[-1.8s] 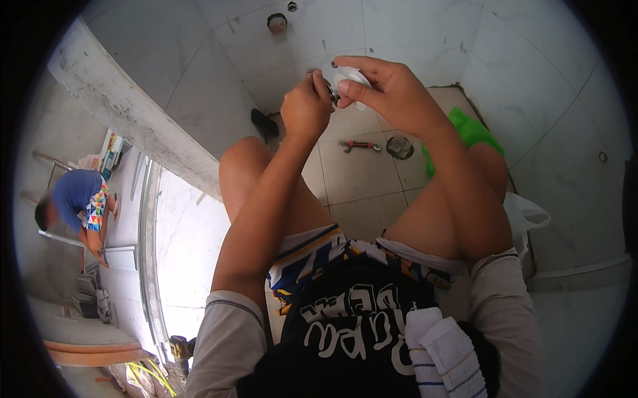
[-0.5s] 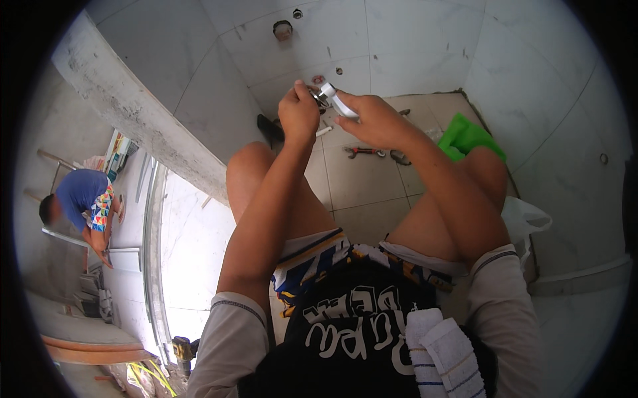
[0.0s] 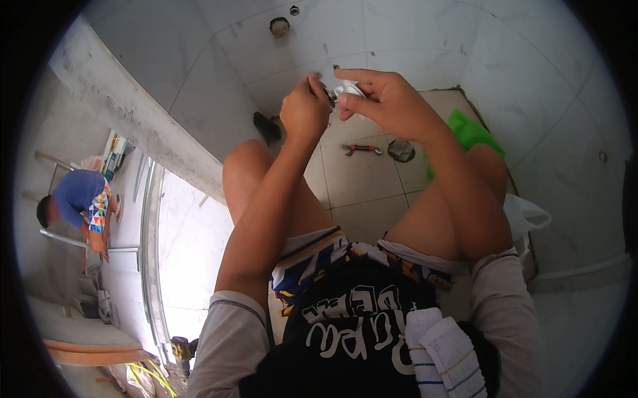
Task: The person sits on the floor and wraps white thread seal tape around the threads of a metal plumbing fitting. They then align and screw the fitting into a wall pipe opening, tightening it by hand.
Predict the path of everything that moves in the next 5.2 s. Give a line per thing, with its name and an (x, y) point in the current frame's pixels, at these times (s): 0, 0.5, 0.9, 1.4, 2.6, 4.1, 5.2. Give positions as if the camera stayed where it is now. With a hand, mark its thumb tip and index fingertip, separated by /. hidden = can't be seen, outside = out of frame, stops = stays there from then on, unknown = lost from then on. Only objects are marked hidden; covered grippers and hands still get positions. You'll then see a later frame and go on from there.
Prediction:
chrome angle valve fitting: (330, 97) (353, 110) (343, 105) (329, 98) (353, 109) (328, 98) (323, 100)
white thread seal tape roll: (352, 92) (371, 79) (354, 91) (353, 102) (372, 59) (353, 104) (352, 96)
left hand: (315, 76)/(317, 87) (345, 85)/(345, 96) (327, 77)/(338, 92) (310, 72)/(331, 87) (345, 87)/(343, 99) (309, 77)/(316, 89) (308, 81)/(327, 94)
right hand: (341, 99)/(335, 80) (364, 56)/(359, 54) (341, 78)/(339, 86) (342, 75)/(329, 84) (369, 53)/(366, 35) (340, 115)/(341, 96) (330, 92)/(334, 83)

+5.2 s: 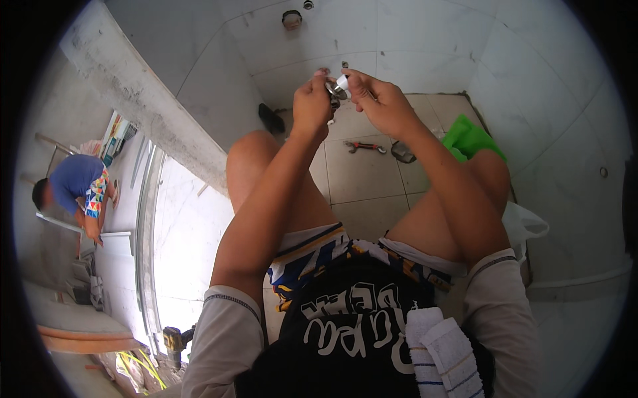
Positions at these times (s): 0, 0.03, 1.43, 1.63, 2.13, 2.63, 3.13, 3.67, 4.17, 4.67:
chrome angle valve fitting: (334, 92) (331, 91) (353, 98) (334, 85) (341, 91) (371, 113) (348, 93) (333, 88) (361, 99) (359, 101)
white thread seal tape roll: (365, 91) (360, 92) (376, 101) (361, 100) (368, 94) (396, 69) (375, 93) (361, 104) (383, 68) (379, 92)
left hand: (320, 71)/(339, 86) (317, 72)/(335, 85) (339, 69)/(348, 86) (314, 63)/(331, 77) (327, 69)/(328, 83) (367, 87)/(363, 98) (332, 64)/(348, 82) (313, 67)/(322, 79) (353, 76)/(349, 88) (348, 72)/(354, 87)
right hand: (344, 84)/(347, 76) (341, 92)/(346, 77) (359, 77)/(358, 83) (345, 86)/(346, 93) (356, 103)/(354, 83) (390, 50)/(389, 42) (358, 72)/(359, 78) (350, 113)/(352, 89) (379, 64)/(373, 47) (361, 69)/(361, 76)

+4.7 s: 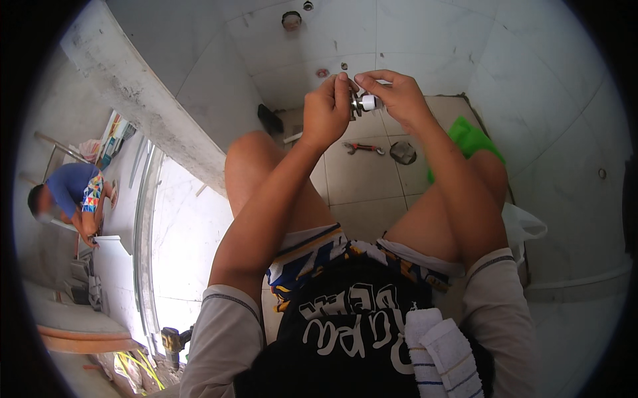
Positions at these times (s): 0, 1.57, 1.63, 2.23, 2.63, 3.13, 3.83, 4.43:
chrome angle valve fitting: (357, 104) (349, 104) (348, 103) (330, 98) (330, 99) (336, 98) (340, 94) (333, 91)
white thread seal tape roll: (377, 96) (373, 91) (372, 95) (358, 89) (355, 87) (367, 87) (370, 88) (363, 84)
left hand: (346, 76)/(352, 91) (337, 75)/(351, 94) (330, 72)/(347, 91) (326, 71)/(335, 84) (329, 77)/(338, 82) (335, 79)/(344, 74) (340, 81)/(344, 74) (335, 74)/(337, 70)
right hand: (359, 73)/(359, 80) (356, 78)/(355, 74) (353, 77)/(349, 74) (340, 95)/(345, 80) (334, 90)/(341, 82) (347, 88)/(345, 77) (348, 86)/(351, 75) (351, 89)/(356, 69)

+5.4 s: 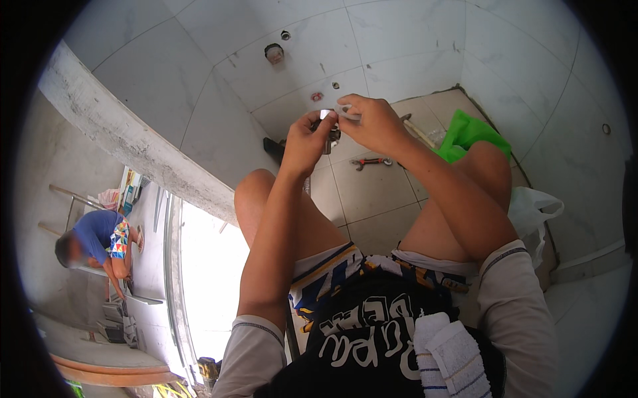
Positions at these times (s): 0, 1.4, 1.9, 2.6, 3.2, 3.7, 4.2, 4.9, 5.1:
chrome angle valve fitting: (330, 133) (317, 123) (312, 123) (306, 137) (352, 90) (386, 77) (339, 121) (351, 108) (344, 104)
white thread seal tape roll: (349, 112) (343, 113) (358, 95) (385, 66) (509, 103) (546, 200) (410, 186) (383, 195) (383, 195)
left hand: (333, 113)/(333, 117) (327, 112)/(322, 122) (325, 112)/(316, 117) (291, 108)/(304, 119) (350, 69)/(353, 85) (394, 65)/(388, 76) (350, 106)/(343, 120) (344, 95)/(349, 106) (340, 92)/(345, 101)
right hand: (340, 121)/(342, 101) (331, 119)/(339, 118) (325, 116)/(337, 120) (367, 62)/(371, 63) (509, 88)/(506, 88) (557, 196)/(549, 187) (407, 177)/(407, 179) (342, 118)/(353, 104) (340, 114)/(351, 101)

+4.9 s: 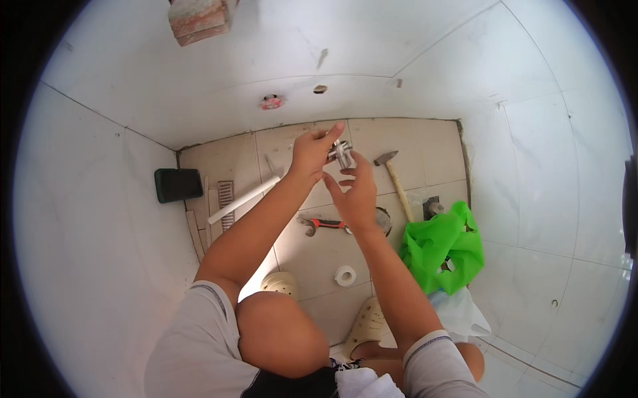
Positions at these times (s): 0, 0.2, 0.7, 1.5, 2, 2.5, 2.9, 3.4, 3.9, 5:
chrome angle valve fitting: (341, 152) (331, 139) (334, 124) (326, 101) stops
left hand: (338, 122)/(335, 137) (333, 112)/(331, 124) (322, 102)/(332, 112) (309, 94)/(320, 95) (309, 94)/(319, 93) (309, 92)/(318, 92) (305, 100)/(316, 100) (307, 100)/(314, 107) (308, 97)/(321, 101) (305, 94)/(312, 114)
right hand: (324, 177)/(351, 153) (320, 161)/(346, 139) (320, 133)/(346, 120) (314, 105)/(334, 105) (314, 105)/(333, 104) (321, 104)/(331, 104) (326, 100)/(322, 109) (335, 98)/(321, 101) (315, 95)/(332, 104) (347, 97)/(318, 103)

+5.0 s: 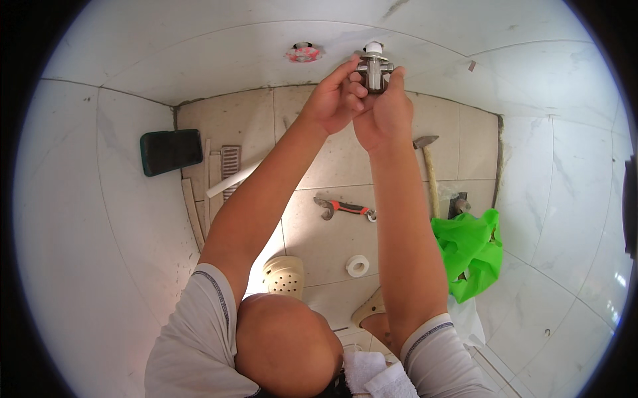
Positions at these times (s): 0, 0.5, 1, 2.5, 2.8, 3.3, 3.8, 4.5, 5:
left hand: (348, 54)/(355, 81) (344, 57)/(379, 67) (354, 56)/(378, 61) (355, 59)/(372, 62) (356, 55)/(375, 60) (352, 52)/(369, 58) (350, 54)/(363, 67) (337, 58)/(359, 59) (349, 58)/(367, 59)
right hand: (403, 69)/(364, 68) (379, 68)/(382, 76) (349, 85)/(396, 70) (382, 66)/(362, 73) (381, 63)/(363, 75) (377, 57)/(368, 79) (403, 64)/(362, 71) (358, 62)/(386, 74) (361, 62)/(383, 71)

